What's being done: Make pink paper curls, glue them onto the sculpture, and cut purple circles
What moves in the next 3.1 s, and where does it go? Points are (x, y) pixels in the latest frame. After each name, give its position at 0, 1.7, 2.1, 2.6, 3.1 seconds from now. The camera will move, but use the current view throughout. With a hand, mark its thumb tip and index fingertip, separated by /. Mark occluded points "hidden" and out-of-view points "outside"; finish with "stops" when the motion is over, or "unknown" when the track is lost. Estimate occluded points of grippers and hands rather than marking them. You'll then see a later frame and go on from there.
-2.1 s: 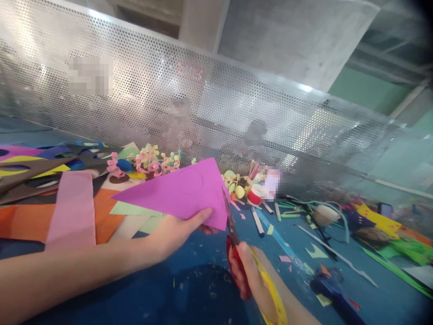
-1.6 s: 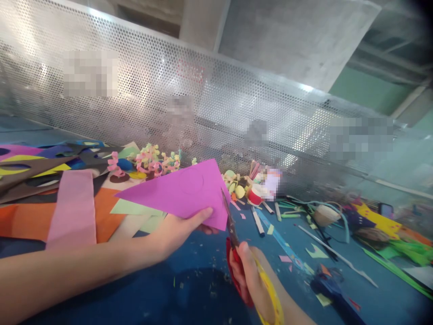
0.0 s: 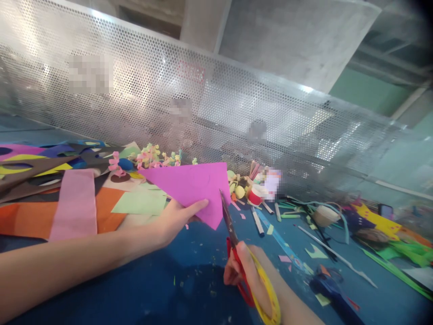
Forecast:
left hand: (207, 201)/(205, 191) (208, 208)/(212, 196) stops
right hand: (235, 239)/(235, 279) (239, 248)/(235, 289) (239, 253)/(238, 286) (240, 246)/(236, 272) (239, 249)/(242, 278)

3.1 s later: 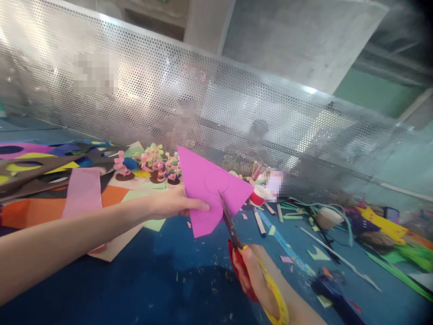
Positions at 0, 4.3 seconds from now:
purple paper sheet: (208, 188) (243, 188)
left hand: (211, 208)/(217, 196) (220, 206)/(216, 208)

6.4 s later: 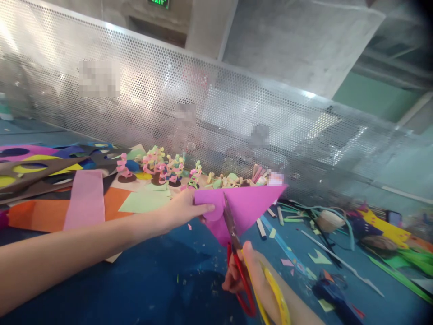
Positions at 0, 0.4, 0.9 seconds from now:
purple paper sheet: (239, 208) (246, 212) (248, 213)
right hand: (243, 238)/(235, 277) (242, 244)/(239, 281) (249, 246)/(240, 285)

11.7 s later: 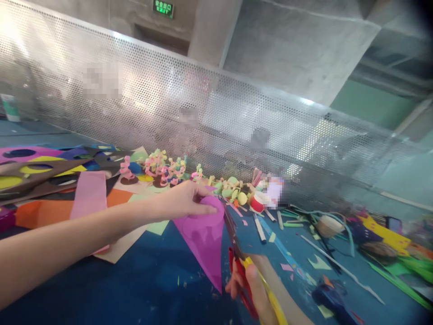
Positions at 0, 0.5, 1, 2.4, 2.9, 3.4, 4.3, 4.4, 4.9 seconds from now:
purple paper sheet: (205, 239) (205, 240) (192, 267) (197, 274) (197, 268) (198, 267) (195, 272) stops
red and yellow scissors: (239, 255) (239, 255) (251, 246) (242, 241) (238, 242) (237, 242) (233, 244) stops
purple paper circle: (211, 210) (211, 211) (209, 224) (242, 222) stops
left hand: (216, 212)/(215, 215) (217, 213)/(215, 217) (218, 225)/(215, 229) (186, 249)/(214, 248) (187, 250)/(215, 258) (188, 251)/(216, 254) (190, 243)/(210, 237) (189, 249)/(217, 248) (187, 253)/(214, 246)
right hand: (246, 265)/(238, 284) (246, 260)/(240, 287) (233, 245)/(241, 268) (233, 245)/(239, 239) (230, 246)/(242, 250) (232, 249)/(242, 251) (228, 252)/(232, 245) (228, 252)/(234, 247) (228, 253)/(235, 250)

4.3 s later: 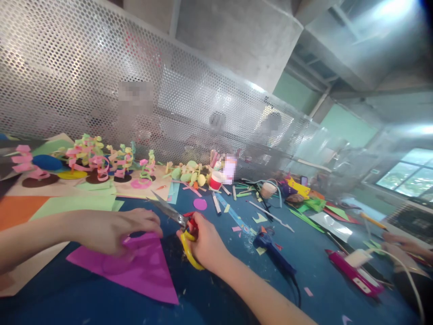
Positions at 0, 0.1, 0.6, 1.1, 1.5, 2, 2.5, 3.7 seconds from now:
purple paper sheet: (137, 267) (137, 267) (140, 266) (142, 260) (145, 225) (154, 238) (176, 220) (159, 187)
red and yellow scissors: (185, 226) (186, 226) (186, 227) (191, 224) (201, 214) (215, 209) (228, 206) hidden
left hand: (134, 239)/(159, 226) (133, 245)/(166, 235) (130, 251)/(164, 233) (121, 278)/(166, 231) (153, 237)/(167, 198) (162, 207)/(164, 205) (160, 210)/(161, 208) (156, 194)/(155, 198)
right hand: (181, 234)/(185, 227) (181, 234)/(186, 228) (181, 236)/(188, 231) (181, 231)/(190, 229) (181, 221)/(192, 219) (195, 211)/(208, 213) (210, 205)/(220, 209) unknown

